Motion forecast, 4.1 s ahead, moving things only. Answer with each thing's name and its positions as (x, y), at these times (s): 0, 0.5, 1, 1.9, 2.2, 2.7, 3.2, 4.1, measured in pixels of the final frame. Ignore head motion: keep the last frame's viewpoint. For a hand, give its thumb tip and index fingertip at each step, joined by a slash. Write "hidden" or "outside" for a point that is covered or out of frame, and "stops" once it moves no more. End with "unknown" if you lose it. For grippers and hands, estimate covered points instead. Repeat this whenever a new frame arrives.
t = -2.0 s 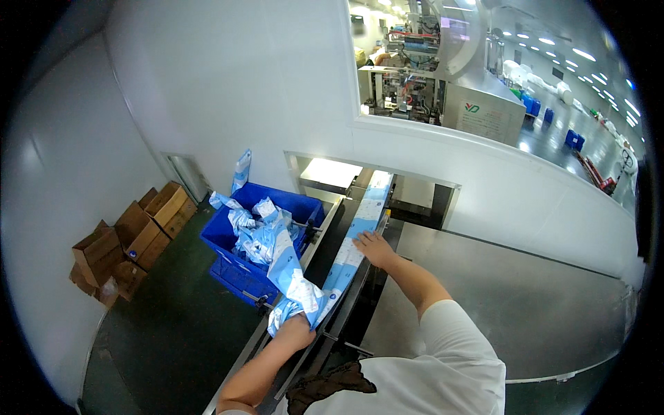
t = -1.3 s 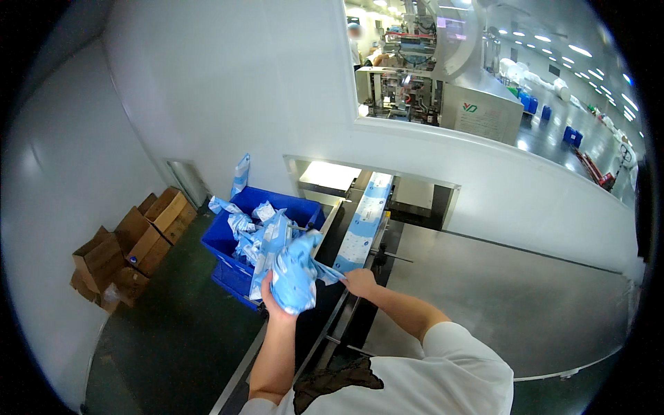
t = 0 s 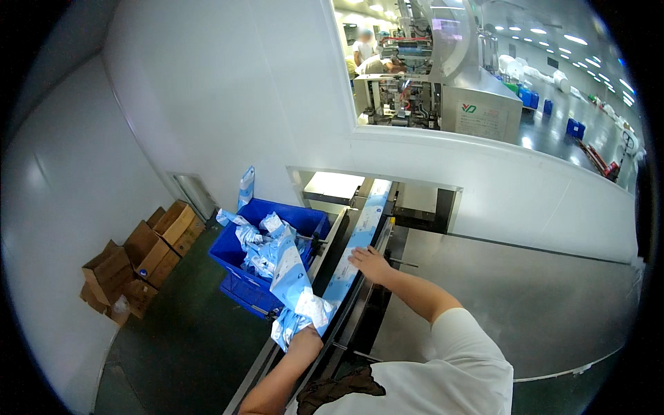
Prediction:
long blue and white packaging film strip: (304, 314) (280, 343) (286, 305) (292, 311) (299, 324) (274, 345) (283, 303) (306, 299)
left hand: (316, 341)/(312, 334) (305, 368)/(296, 353) (255, 305)/(274, 291) (320, 317)/(311, 316) (322, 344)/(313, 337) (295, 365)/(294, 356) (248, 307)/(269, 288) (330, 324)/(319, 321)
right hand: (365, 269)/(350, 258) (363, 274)/(358, 268) (344, 294)/(345, 292) (323, 344)/(322, 337) (366, 287)/(357, 282) (367, 274)/(368, 273) (350, 296)/(358, 294) (329, 341)/(320, 339)

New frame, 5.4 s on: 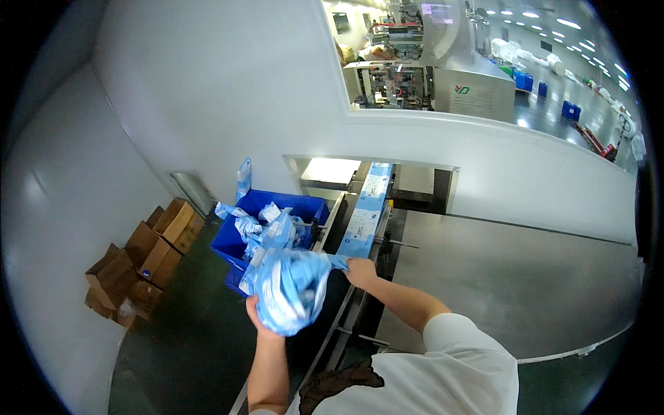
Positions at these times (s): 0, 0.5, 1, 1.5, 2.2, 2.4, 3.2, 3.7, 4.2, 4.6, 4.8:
long blue and white packaging film strip: (290, 289) (303, 269) (287, 294) (285, 321) (298, 293) (303, 264) (300, 291) (296, 315) (294, 339) (308, 277) (307, 241)
left hand: (255, 296)/(273, 275) (326, 251)/(326, 263) (318, 302)/(309, 305) (309, 334)/(299, 329) (256, 295)/(272, 276) (266, 267)/(287, 247) (332, 311)/(315, 304) (320, 347)/(306, 331) (283, 346)/(291, 334) (265, 288)/(284, 266) (283, 242)/(295, 229)
right hand: (346, 271)/(349, 268) (336, 306)/(342, 304) (333, 317)/(327, 310) (370, 251)/(365, 244) (345, 280)/(351, 279) (337, 289)/(345, 286) (322, 339)/(311, 334) (364, 255)/(353, 247) (361, 263)/(357, 260) (346, 274)/(351, 274) (336, 286)/(344, 287)

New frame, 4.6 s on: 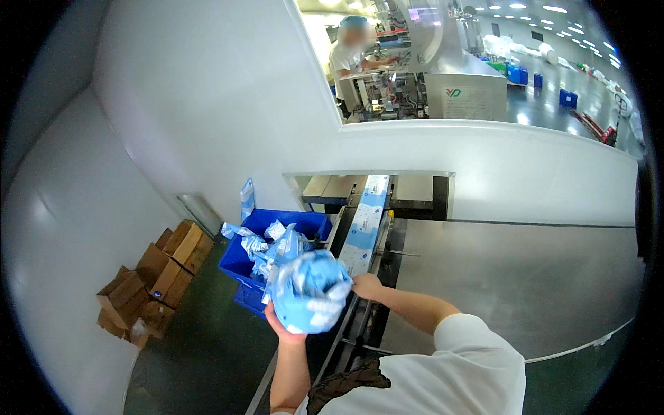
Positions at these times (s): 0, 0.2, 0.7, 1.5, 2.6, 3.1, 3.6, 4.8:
long blue and white packaging film strip: (310, 292) (308, 257) (317, 281) (301, 331) (180, 400) (212, 386) (234, 319) (252, 333)
left hand: (267, 303)/(285, 281) (283, 259)/(295, 246) (352, 300)/(334, 293) (320, 358)/(310, 352) (182, 408)/(185, 399) (236, 392)/(220, 386) (271, 341)/(264, 329) (307, 321)/(277, 317)
right hand: (349, 287)/(355, 286) (340, 298)/(348, 299) (325, 324)/(325, 323) (368, 256)/(357, 250) (284, 413)/outside (337, 291)/(333, 288) (272, 340)/(273, 278) (261, 319)/(269, 285)

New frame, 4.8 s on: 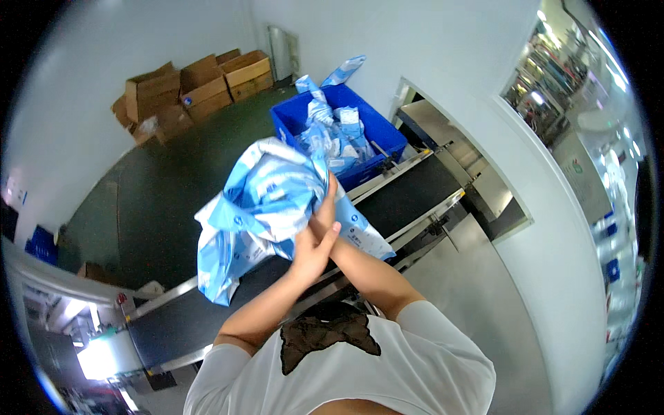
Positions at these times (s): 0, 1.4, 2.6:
long blue and white packaging film strip: (270, 199) (263, 52) (249, 126)
left hand: (348, 237)/(318, 208) (228, 301)/(223, 294) (302, 290)/(304, 282)
right hand: (296, 196)/(330, 167) (262, 54)/(268, 30) (409, 248)/(410, 233)

